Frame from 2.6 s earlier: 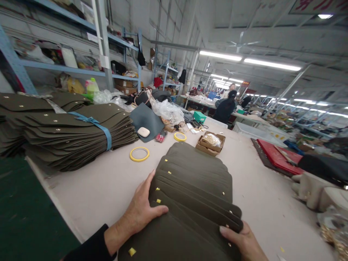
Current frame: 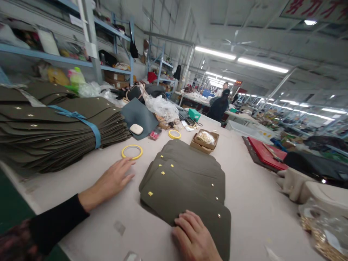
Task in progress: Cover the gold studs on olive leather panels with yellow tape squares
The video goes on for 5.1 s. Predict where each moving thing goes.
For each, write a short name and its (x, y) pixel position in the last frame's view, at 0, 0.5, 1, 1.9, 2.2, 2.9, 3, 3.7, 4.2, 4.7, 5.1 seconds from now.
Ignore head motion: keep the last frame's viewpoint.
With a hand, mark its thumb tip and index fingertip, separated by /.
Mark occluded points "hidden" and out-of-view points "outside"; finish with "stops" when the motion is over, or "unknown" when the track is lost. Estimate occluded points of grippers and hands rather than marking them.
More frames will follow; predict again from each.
yellow tape roll: (132, 152) (141, 157) outside outside outside outside outside (190, 250) (187, 233) stops
olive leather panel with gold studs: (185, 209) (182, 217) stops
left hand: (134, 173)/(136, 164) (139, 165)/(139, 168) outside outside outside outside outside outside outside outside outside

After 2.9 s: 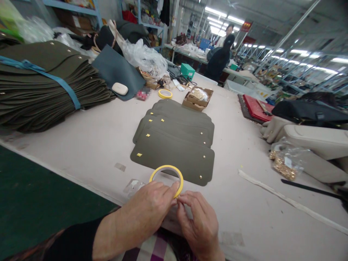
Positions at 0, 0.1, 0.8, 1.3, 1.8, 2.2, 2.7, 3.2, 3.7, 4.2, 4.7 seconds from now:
yellow tape roll: (166, 181) (166, 182) (175, 171) (175, 165) (174, 167) (174, 166) (174, 163) (169, 173) (170, 174) (177, 170) (176, 171)
olive leather panel with gold studs: (172, 156) (172, 156) (172, 156) (172, 156) (172, 156) (172, 156) (165, 155) (160, 169) stops
left hand: (170, 202)/(183, 189) (171, 201)/(185, 190) (190, 183)/(186, 190) (184, 181)/(183, 184) (182, 187)/(182, 186) (183, 186)/(182, 186) (182, 181)/(185, 183) (178, 186)/(187, 167) (179, 187)/(180, 194) (184, 190)/(183, 191) (184, 190)/(183, 192)
right hand: (184, 204)/(177, 203) (185, 202)/(179, 202) (194, 182)/(194, 188) (203, 178)/(203, 182) (201, 174)/(200, 176) (204, 181)/(199, 180) (203, 173)/(200, 179) (191, 190)/(183, 183) (191, 192)/(186, 194) (205, 171)/(203, 177) (206, 170)/(207, 166)

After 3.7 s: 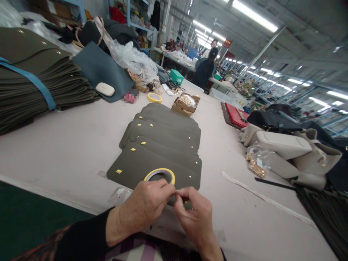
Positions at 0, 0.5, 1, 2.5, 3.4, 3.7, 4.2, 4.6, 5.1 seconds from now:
yellow tape roll: (160, 180) (166, 176) (166, 177) (164, 180) (170, 178) (169, 178) (170, 178) (169, 175) (170, 179)
left hand: (169, 193)/(169, 199) (173, 194)/(172, 196) (173, 195)/(172, 196) (170, 194)/(176, 195) (177, 198)/(176, 200) (176, 197)/(176, 199) (177, 197)/(176, 200) (176, 193)/(186, 185) (176, 196)/(184, 192)
right hand: (180, 197)/(175, 199) (193, 175)/(191, 180) (193, 174)/(194, 169) (182, 196)/(177, 200) (196, 184)/(194, 189) (199, 183)/(199, 178) (195, 184)/(192, 189) (196, 190)/(192, 195) (187, 197)/(180, 199)

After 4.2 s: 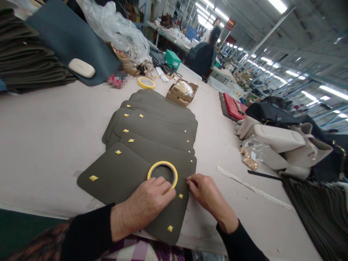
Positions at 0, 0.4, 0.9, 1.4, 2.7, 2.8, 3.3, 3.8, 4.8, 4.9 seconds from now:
yellow tape roll: (163, 176) (160, 177) (161, 181) (173, 177) (165, 170) (164, 169) (164, 169) (158, 170) (157, 167) (157, 167)
left hand: (170, 197)/(169, 200) (168, 198)/(180, 188) (168, 200)/(178, 195) (182, 195)/(182, 201) (172, 188)/(173, 191) (172, 185)/(174, 187) (172, 182)/(184, 168) (168, 181)/(170, 186) (165, 185)/(165, 187) (165, 185)/(165, 187)
right hand: (190, 182)/(186, 187) (190, 189)/(186, 195) (180, 200)/(173, 204) (189, 181)/(188, 185) (191, 172)/(188, 175) (191, 174)/(189, 177) (187, 183)/(181, 178) (180, 185)/(174, 186) (183, 167)/(184, 160) (186, 168)/(184, 166)

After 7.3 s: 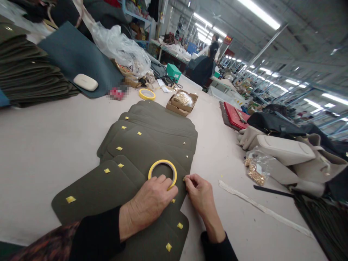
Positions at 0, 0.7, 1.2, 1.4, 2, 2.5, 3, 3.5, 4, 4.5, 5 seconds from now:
yellow tape roll: (163, 175) (158, 174) (160, 172) (161, 177) (156, 180) (157, 173) (157, 172) (163, 159) (157, 160) (159, 171) (161, 174)
left hand: (169, 194)/(170, 197) (164, 189)/(167, 193) (169, 188)/(173, 190) (171, 192)/(184, 176) (167, 193)/(167, 199) (165, 191)/(165, 192) (163, 190)/(164, 193) (171, 177)/(171, 178) (163, 174)/(168, 176) (166, 188)/(177, 177) (171, 185)/(170, 192)
right hand: (187, 178)/(184, 183) (186, 178)/(182, 180) (184, 193)/(180, 194) (186, 192)/(181, 186) (178, 196)/(173, 197) (186, 178)/(184, 182) (186, 177)/(187, 171) (182, 176)/(180, 178) (179, 195)/(176, 201) (178, 190)/(170, 191) (179, 185)/(176, 189)

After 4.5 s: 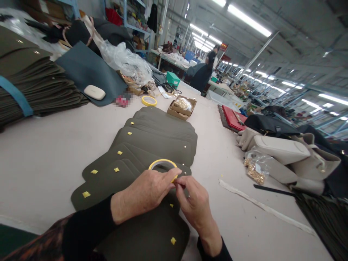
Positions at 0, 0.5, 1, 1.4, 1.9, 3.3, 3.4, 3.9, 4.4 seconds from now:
yellow tape roll: (163, 170) (165, 172) (164, 172) (163, 173) (161, 173) (167, 172) (164, 170) (161, 170) (159, 163)
left hand: (170, 184)/(179, 175) (174, 182)/(174, 188) (172, 188)/(172, 190) (170, 189)/(171, 191) (167, 186)/(170, 189) (174, 184)/(175, 189) (172, 183)/(173, 187) (168, 186)/(169, 189) (167, 175)/(168, 177)
right hand: (181, 186)/(174, 186) (182, 182)/(179, 186) (186, 172)/(185, 175) (185, 172)/(185, 169) (185, 173)/(182, 175) (184, 176)/(183, 181) (186, 173)/(185, 177) (182, 171)/(179, 172) (182, 173)/(180, 174)

